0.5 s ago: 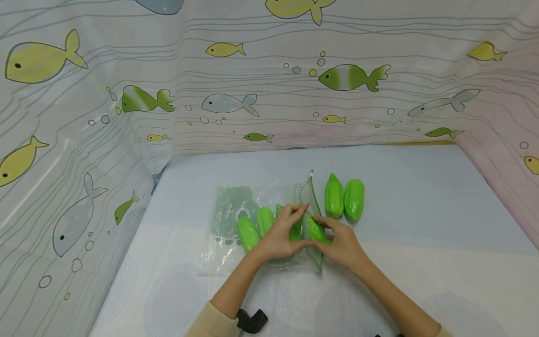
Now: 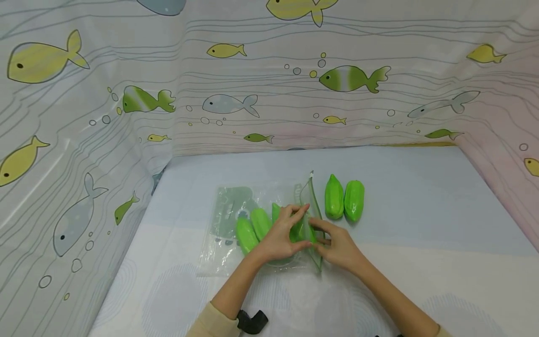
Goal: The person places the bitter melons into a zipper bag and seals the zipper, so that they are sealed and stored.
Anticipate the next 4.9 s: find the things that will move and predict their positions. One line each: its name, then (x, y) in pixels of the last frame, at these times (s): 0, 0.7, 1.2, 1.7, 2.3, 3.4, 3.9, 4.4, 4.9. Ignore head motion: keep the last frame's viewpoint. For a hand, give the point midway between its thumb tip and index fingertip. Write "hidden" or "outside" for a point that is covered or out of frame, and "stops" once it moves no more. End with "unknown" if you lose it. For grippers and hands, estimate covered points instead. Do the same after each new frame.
green bitter melon: (307, 232) (297, 233) stops
right hand: (307, 233) (303, 237) (307, 232) (321, 222) (330, 216) (338, 211) (340, 209) (343, 208) (344, 206)

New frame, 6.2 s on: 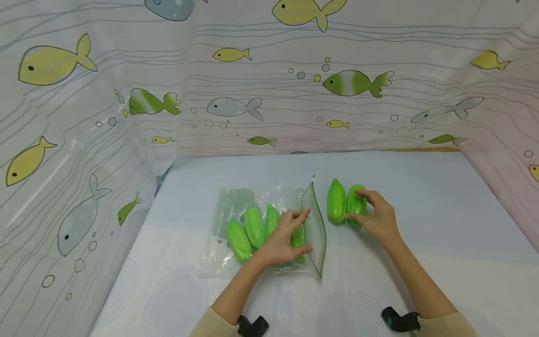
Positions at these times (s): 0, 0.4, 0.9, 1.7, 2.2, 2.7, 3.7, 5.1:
green bitter melon: (356, 205) (359, 205) (359, 202) (363, 200) (364, 199) (362, 199) (356, 202) (334, 215)
right hand: (349, 206) (354, 205) (359, 207) (364, 206) (364, 205) (362, 205) (355, 211) (333, 223)

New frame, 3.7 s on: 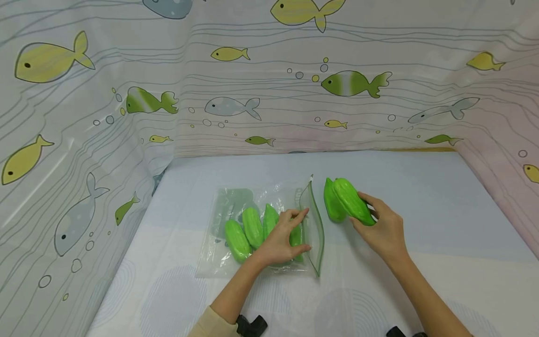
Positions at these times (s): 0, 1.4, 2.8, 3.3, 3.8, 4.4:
green bitter melon: (354, 201) (332, 215) (318, 225) (312, 229) (298, 234) (292, 238)
right hand: (353, 210) (331, 222) (315, 232) (310, 233) (305, 238) (303, 240)

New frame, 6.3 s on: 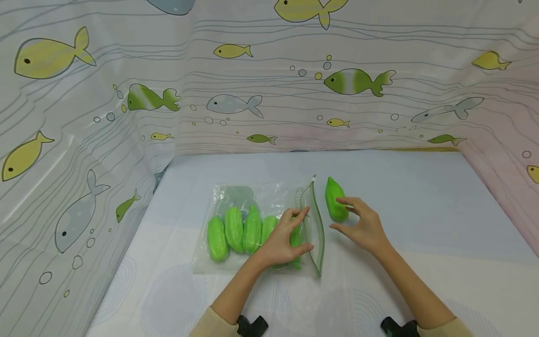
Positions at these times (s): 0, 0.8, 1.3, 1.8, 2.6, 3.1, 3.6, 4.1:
right hand: (331, 216) (331, 208) (329, 208) (332, 206) (338, 207) (342, 210) (347, 213) (346, 218)

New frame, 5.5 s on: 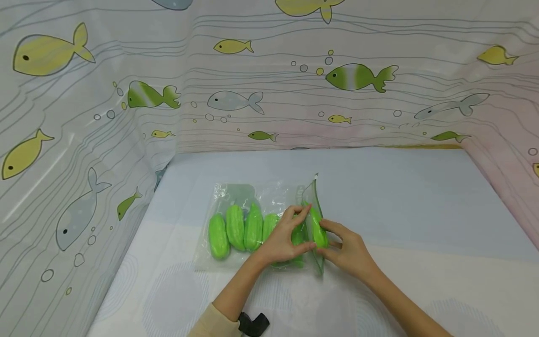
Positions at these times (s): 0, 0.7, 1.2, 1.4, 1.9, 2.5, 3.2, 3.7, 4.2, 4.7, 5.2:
green bitter melon: (318, 227) (304, 231) stops
left hand: (309, 226) (314, 225) (312, 226) (312, 225) (312, 222) (312, 220) (308, 227) (306, 223) (307, 218) (307, 208) (312, 201)
right hand: (316, 238) (313, 245) (314, 244) (315, 239) (316, 231) (321, 231) (322, 230) (320, 232) (319, 240) (320, 240) (318, 249)

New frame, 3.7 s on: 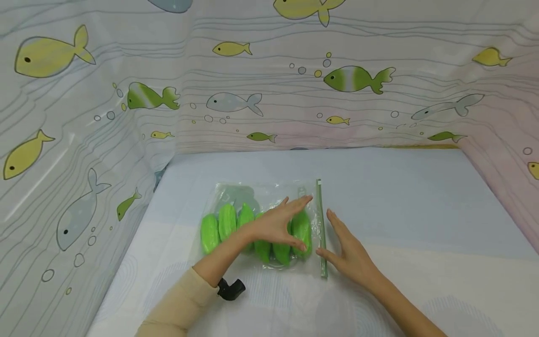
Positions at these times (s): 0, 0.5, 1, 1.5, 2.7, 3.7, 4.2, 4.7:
clear zipper bag: (260, 226) (260, 226) (260, 226) (262, 225) (262, 227) (277, 246) (286, 253) (289, 252)
green bitter melon: (210, 235) (210, 235) (210, 235) (210, 235) hidden (240, 292) (260, 309) (278, 312)
green bitter melon: (227, 226) (227, 226) (227, 226) (227, 226) hidden (253, 269) (265, 282) (279, 283)
green bitter melon: (246, 227) (246, 227) (246, 227) (246, 227) (248, 231) (267, 256) (279, 265) (290, 264)
green bitter melon: (263, 239) (263, 239) (263, 239) (263, 239) (267, 237) (290, 250) (299, 251) (308, 247)
green bitter melon: (281, 240) (281, 240) (281, 240) (281, 240) (286, 236) (306, 238) (312, 236) (316, 231)
green bitter melon: (302, 233) (302, 233) (302, 233) (302, 233) (304, 231) (316, 223) (318, 220) (320, 214)
left hand: (304, 223) (306, 218) (306, 208) (310, 201) unknown
right hand: (318, 232) (317, 240) (318, 240) (316, 249) (320, 258) (345, 236) (350, 225) (352, 215)

